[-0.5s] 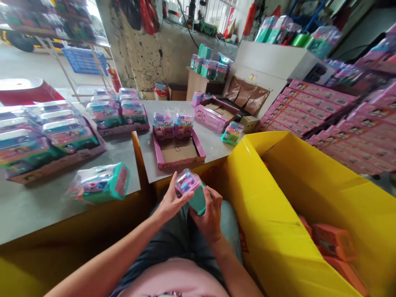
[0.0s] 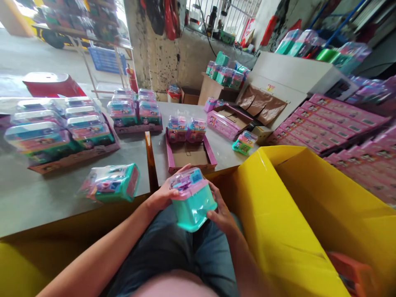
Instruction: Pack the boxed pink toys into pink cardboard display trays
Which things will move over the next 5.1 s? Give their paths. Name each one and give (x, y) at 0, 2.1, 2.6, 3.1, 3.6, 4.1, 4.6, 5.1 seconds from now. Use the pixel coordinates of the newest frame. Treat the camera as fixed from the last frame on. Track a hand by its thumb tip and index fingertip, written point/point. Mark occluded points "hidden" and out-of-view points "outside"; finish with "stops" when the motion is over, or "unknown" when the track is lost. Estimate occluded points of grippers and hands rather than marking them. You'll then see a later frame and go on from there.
teal toy box with clear pink lid: (192, 199) (120, 150) stops
pink toy box with clear lid: hidden hidden hidden hidden hidden (343, 193) (324, 181) (325, 185)

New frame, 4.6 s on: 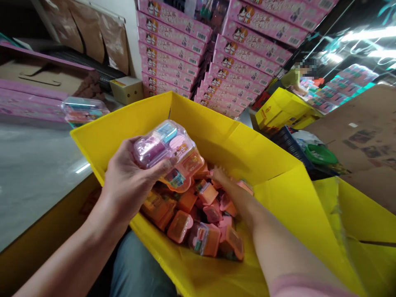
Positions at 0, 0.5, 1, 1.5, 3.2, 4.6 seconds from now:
pink toy box with clear lid: hidden (223, 177) (208, 125) hidden outside outside
right hand: (207, 174)/(215, 166) (219, 171)/(223, 169) (242, 121)/(223, 114) outside unknown

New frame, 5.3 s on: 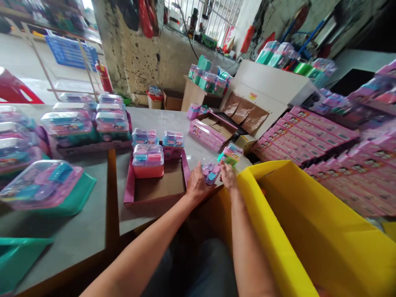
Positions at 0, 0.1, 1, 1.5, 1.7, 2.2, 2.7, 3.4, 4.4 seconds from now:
pink toy box with clear lid: (211, 173) (213, 171) (177, 157) (173, 155) (173, 158) (170, 160) (175, 160) (181, 160) (169, 161)
pink cardboard display tray: (158, 180) (158, 180) (158, 180) (158, 180) (158, 180) (158, 180) (163, 185) (164, 186) (166, 185)
left hand: (214, 184)/(201, 161) (215, 182)/(204, 157) (175, 162)/(174, 145) (163, 163)/(167, 146) (158, 168)/(161, 147) (159, 169)/(163, 147) (181, 165)/(186, 146) (180, 164)/(185, 145) (151, 171)/(145, 143)
right hand: (222, 161)/(217, 168) (225, 161)/(221, 167) (184, 152)/(195, 140) (168, 161)/(165, 153) (167, 165)/(163, 161) (173, 158)/(177, 142) (189, 169)/(193, 161) (188, 171)/(187, 170) (182, 170)/(189, 169)

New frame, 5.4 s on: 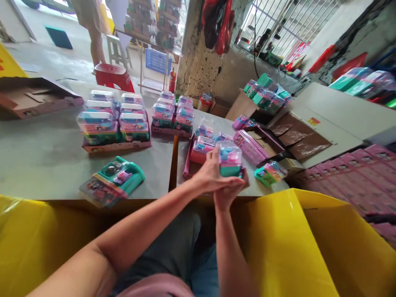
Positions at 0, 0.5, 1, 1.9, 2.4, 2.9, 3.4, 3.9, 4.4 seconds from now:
teal toy box with clear pink lid: (230, 161) (218, 161) (211, 161) (201, 157) stops
teal toy box with clear pink lid: (113, 181) (113, 181) (113, 181) (113, 181) (125, 180) (238, 166) (224, 166) (223, 163) (225, 161)
left hand: (236, 174)/(216, 142) (213, 170)/(215, 145) (206, 164)/(207, 148) unknown

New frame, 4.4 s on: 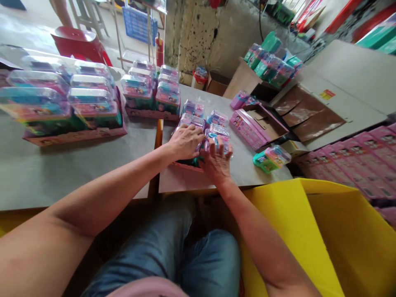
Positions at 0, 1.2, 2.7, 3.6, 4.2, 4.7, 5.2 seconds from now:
teal toy box with clear pink lid: (184, 145) (184, 145) (183, 148) (185, 98) (185, 94) stops
teal toy box with clear pink lid: (217, 148) (210, 157) (213, 155) (205, 102) (205, 97) stops
pink toy box with clear lid: (191, 123) (191, 123) (188, 128) (185, 86) (185, 81) stops
pink toy box with clear lid: (218, 134) (218, 134) (216, 136) (205, 90) (204, 85) stops
pink cardboard display tray: (193, 162) (193, 162) (196, 159) (193, 112) (193, 107) stops
pink cardboard display tray: (257, 125) (257, 125) (257, 125) (257, 125) (257, 122) (267, 94) (211, 156)
left hand: (200, 152)/(204, 142) (205, 125)/(204, 114) (178, 163)/(171, 146) (183, 115)/(173, 105) (185, 111)/(173, 100) (185, 111)/(173, 103) (184, 120)/(183, 126)
right hand: (200, 160)/(199, 149) (210, 122)/(219, 118) (206, 175)/(217, 166) (202, 119)/(212, 111) (251, 119)/(254, 119) (272, 108)/(268, 108) (221, 188)/(228, 181)

